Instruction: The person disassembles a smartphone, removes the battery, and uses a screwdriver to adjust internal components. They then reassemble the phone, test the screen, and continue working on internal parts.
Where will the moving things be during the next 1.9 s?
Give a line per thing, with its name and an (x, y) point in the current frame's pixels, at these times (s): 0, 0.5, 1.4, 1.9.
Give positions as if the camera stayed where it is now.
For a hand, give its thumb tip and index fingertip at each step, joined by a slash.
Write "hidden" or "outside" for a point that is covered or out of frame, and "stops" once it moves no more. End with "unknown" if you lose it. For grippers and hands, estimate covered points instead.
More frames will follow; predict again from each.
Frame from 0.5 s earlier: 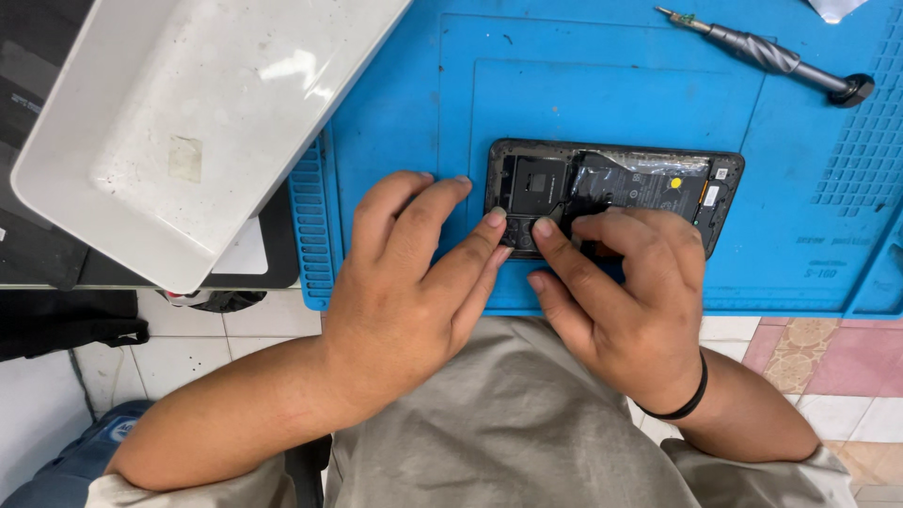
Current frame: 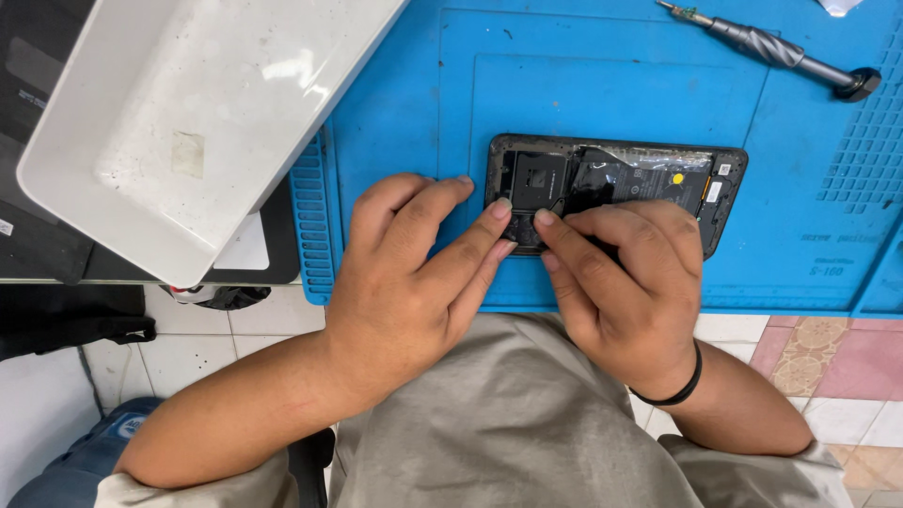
left hand: (502, 253)/(504, 207) (504, 251)/(504, 207) (513, 267)/(511, 219) (523, 282)/(514, 216)
right hand: (545, 248)/(541, 222) (513, 275)/(552, 220) (505, 281)/(530, 223) (521, 287)/(571, 219)

